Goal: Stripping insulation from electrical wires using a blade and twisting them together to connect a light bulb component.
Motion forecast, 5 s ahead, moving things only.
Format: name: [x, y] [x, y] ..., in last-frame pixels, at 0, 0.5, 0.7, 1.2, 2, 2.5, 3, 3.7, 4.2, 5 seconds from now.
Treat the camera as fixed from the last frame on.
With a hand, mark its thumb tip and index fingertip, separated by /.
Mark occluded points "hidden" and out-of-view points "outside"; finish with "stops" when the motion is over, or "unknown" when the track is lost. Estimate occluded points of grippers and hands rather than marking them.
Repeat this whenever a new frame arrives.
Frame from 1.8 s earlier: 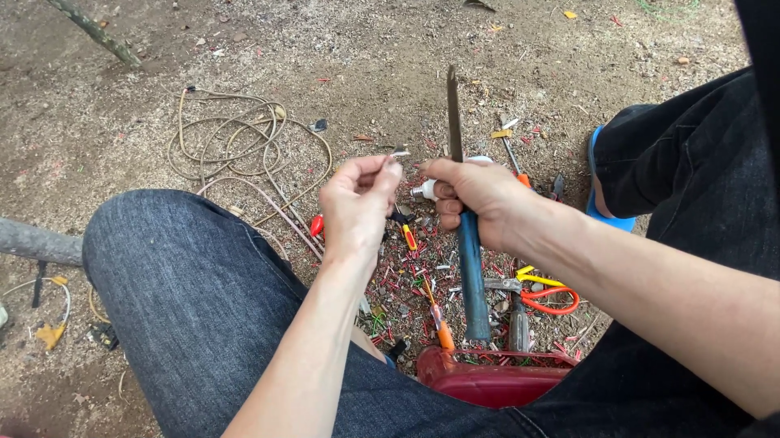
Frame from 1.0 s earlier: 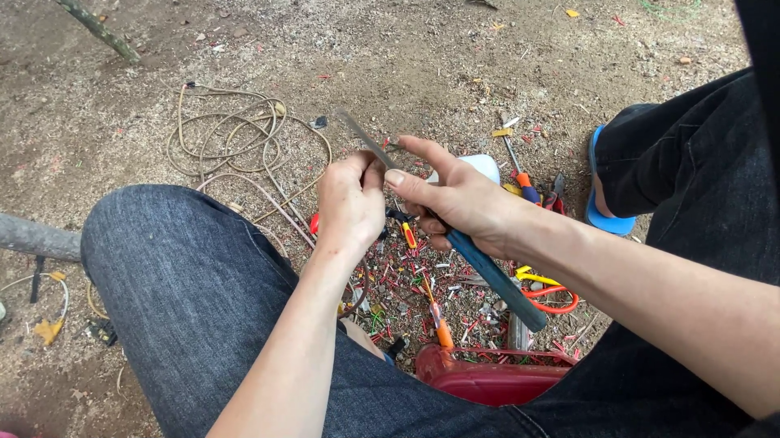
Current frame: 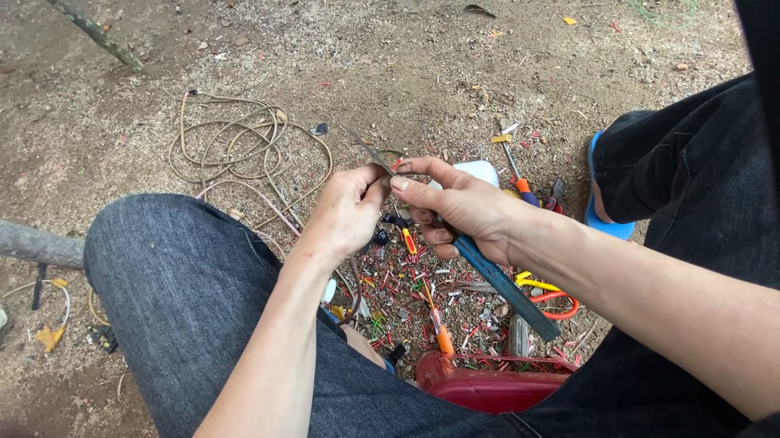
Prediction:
blade with blue handle: [457, 238] [455, 240] [455, 241] [459, 245] [458, 231] [452, 235] [457, 227] [475, 218] stops
pinkish-brown electrical cable: [391, 173] [392, 175] [391, 176] [386, 179] [378, 168] [375, 163] [384, 164] [414, 177] [413, 177] [424, 181]
left hand: [385, 188]/[405, 190] [387, 188]/[409, 193] [384, 190]/[406, 196] [384, 192]/[405, 203] [374, 174]/[388, 179] [373, 172]/[388, 175] [381, 175]/[397, 172] [407, 180]/[424, 174] [411, 185]/[421, 180] [420, 188]/[430, 181]
right hand: [395, 179]/[393, 175] [395, 180]/[397, 179] [392, 181]/[401, 168] [394, 190]/[396, 165] [393, 186]/[400, 147] [389, 188]/[390, 162] [404, 149]/[397, 162] [423, 163]/[432, 171] [423, 167]/[438, 175] [430, 176]/[448, 180]

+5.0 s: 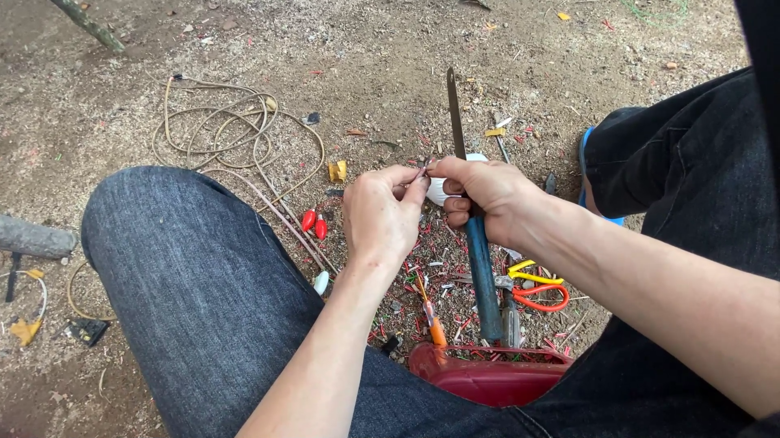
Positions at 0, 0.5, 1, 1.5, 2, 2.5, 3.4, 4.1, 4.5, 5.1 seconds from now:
blade with blue handle: [474, 218] [471, 223] [472, 220] [463, 218] [472, 207] [472, 210] [466, 224] [468, 223] [474, 222] [467, 202]
pinkish-brown electrical cable: [420, 174] [420, 177] [424, 175] [419, 171] [421, 159] [417, 161] [400, 196] [397, 195] [396, 197] [408, 170]
left hand: [418, 181]/[427, 174] [415, 185]/[425, 178] [413, 182]/[431, 184] [413, 177]/[425, 176] [416, 169]/[427, 166] [412, 171]/[428, 168] [406, 169]/[408, 169] [400, 169]/[401, 153] [403, 171]/[404, 155] [410, 175]/[409, 155]
right hand: [427, 169]/[445, 173] [428, 179]/[446, 179] [429, 180]/[451, 178] [427, 178]/[437, 175] [426, 162]/[430, 159] [427, 156]/[429, 158] [417, 171]/[425, 179] [414, 174]/[418, 177] [416, 173]/[420, 170] [421, 171]/[426, 169]

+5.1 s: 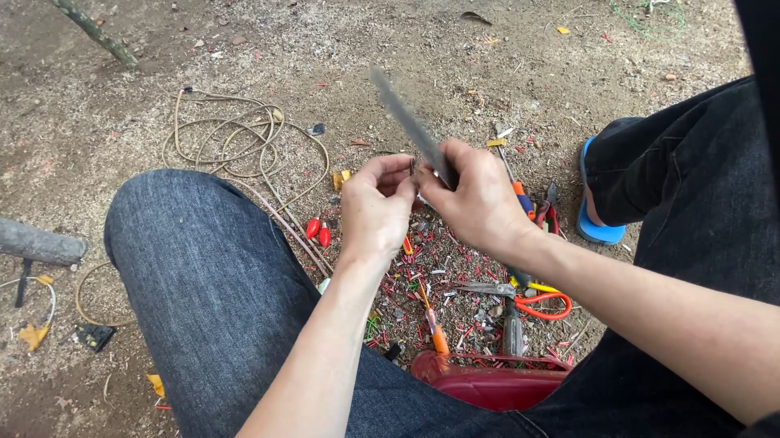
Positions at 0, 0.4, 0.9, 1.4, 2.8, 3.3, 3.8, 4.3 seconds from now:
blade with blue handle: [469, 204] [480, 213] [469, 221] [468, 226] [461, 224] [466, 227] [462, 229] [460, 235]
pinkish-brown electrical cable: [412, 174] [410, 172] [406, 201] [407, 208] [402, 194] [406, 197] [415, 191] [415, 193]
left hand: [414, 179]/[413, 160] [413, 177]/[407, 156] [418, 174]/[412, 157] [425, 173]/[418, 167] [403, 154]/[403, 159] [414, 163]/[410, 167] [432, 149]/[434, 160] [418, 173]/[409, 185]
right hand: [425, 175]/[430, 173] [431, 161]/[430, 162] [422, 168]/[425, 174] [417, 177]/[429, 181] [410, 169]/[417, 178] [406, 169]/[419, 184] [420, 175]/[422, 183] [420, 181]/[421, 189]

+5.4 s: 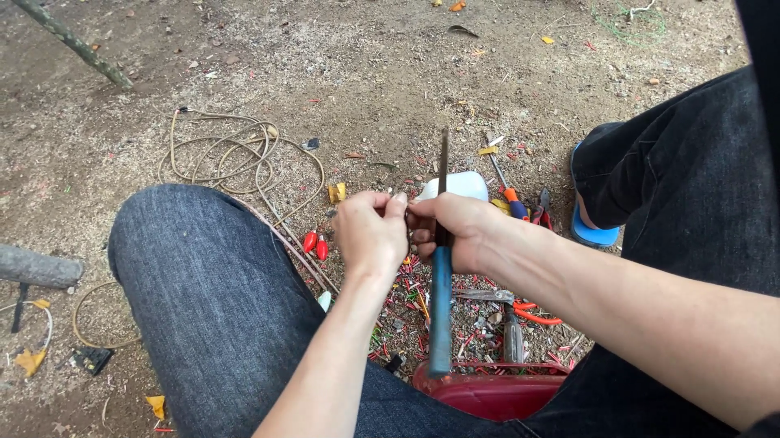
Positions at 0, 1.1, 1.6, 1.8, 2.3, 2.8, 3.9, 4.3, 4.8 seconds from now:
blade with blue handle: [442, 249] [439, 225] [440, 227] [451, 226] [453, 248] [457, 248] [510, 178] [496, 221] [473, 232]
pinkish-brown electrical cable: [403, 207] [397, 196] [398, 178] [388, 171] [376, 178] [379, 182] [392, 188] [389, 187] [411, 192]
left hand: [401, 201]/[400, 205] [383, 168]/[389, 161] [393, 175]/[401, 174] [386, 176]/[399, 177] [375, 181]/[393, 196] [379, 183]/[396, 196] [384, 179]/[396, 216] [390, 182]/[406, 181] [406, 193]/[424, 203]
right hand: [409, 208]/[409, 213] [406, 168]/[407, 177] [403, 169]/[408, 178] [411, 130]/[401, 167] [386, 196]/[392, 166] [395, 199]/[387, 176] [467, 139]/[464, 111] [438, 164]/[457, 181] [418, 184]/[417, 187]

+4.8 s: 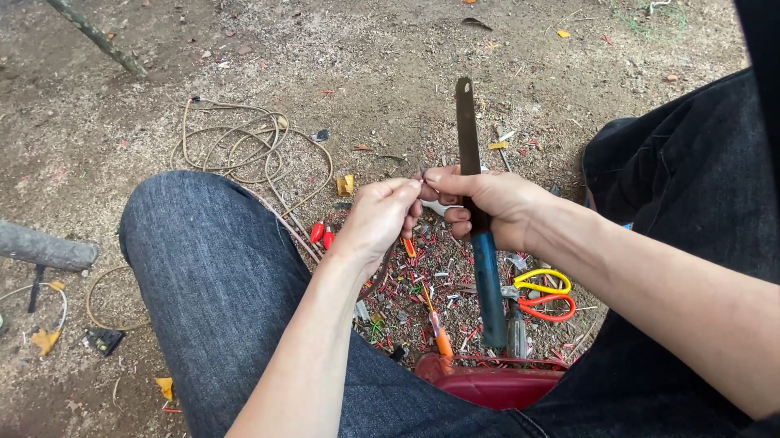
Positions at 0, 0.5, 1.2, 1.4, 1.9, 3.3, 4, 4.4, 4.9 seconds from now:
blade with blue handle: [480, 226] [475, 227] [473, 240] [472, 244] [467, 228] stops
pinkish-brown electrical cable: [419, 185] [411, 203] [424, 203] [431, 201] [411, 189] [416, 192] [412, 183] stops
left hand: [414, 185]/[432, 196] [427, 177]/[434, 196] [427, 190]/[422, 185] [432, 191]/[434, 183] [398, 157]/[399, 152] [400, 177]/[398, 171] [396, 154]/[396, 159] [385, 163]/[400, 166] [359, 156]/[381, 161]
right hand: [426, 177]/[425, 179] [424, 175]/[429, 182] [423, 196]/[431, 200] [432, 199]/[435, 204] [411, 187]/[410, 185] [413, 197]/[421, 196] [407, 191]/[415, 186] [411, 193]/[417, 187] [414, 198]/[418, 197]

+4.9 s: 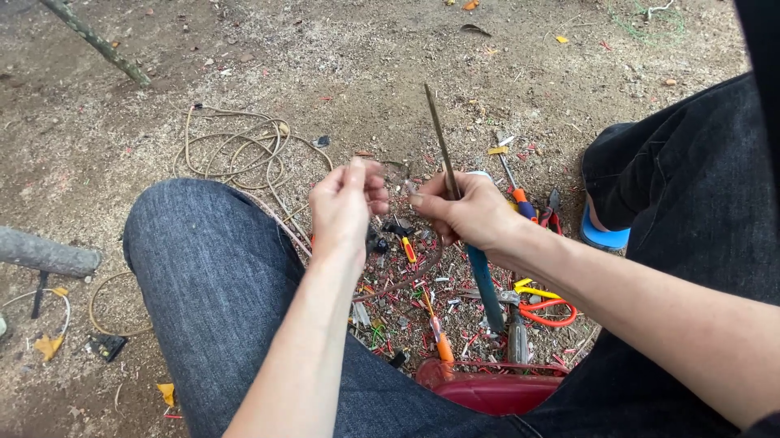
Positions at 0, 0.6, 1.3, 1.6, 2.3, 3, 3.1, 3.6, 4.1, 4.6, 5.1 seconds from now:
blade with blue handle: [467, 231] [467, 231] [459, 243] [463, 240] [464, 238] [460, 232] [464, 229] [470, 220] [481, 192] [491, 229] [484, 205]
pinkish-brown electrical cable: [412, 193] [421, 201] [422, 227] [419, 212] [418, 208] [407, 193] [421, 196] [411, 205] [403, 211] [425, 189] [421, 185]
left hand: [360, 164]/[381, 168] [402, 167]/[404, 159] [366, 160]/[374, 177] [375, 162]/[372, 178] [399, 176]/[402, 180] [317, 142]/[319, 161] [353, 152]/[357, 170] [407, 172]/[405, 168] [411, 180]/[414, 182] [424, 190]/[428, 190] [419, 192]/[427, 195]
right hand: [414, 204]/[418, 204] [415, 192]/[418, 197] [401, 209]/[407, 221] [405, 199]/[411, 206] [412, 204]/[420, 208] [405, 203]/[416, 204] [412, 192]/[422, 193] [426, 172]/[424, 172] [429, 176]/[426, 169] [434, 190]/[438, 197] [434, 183]/[438, 180]

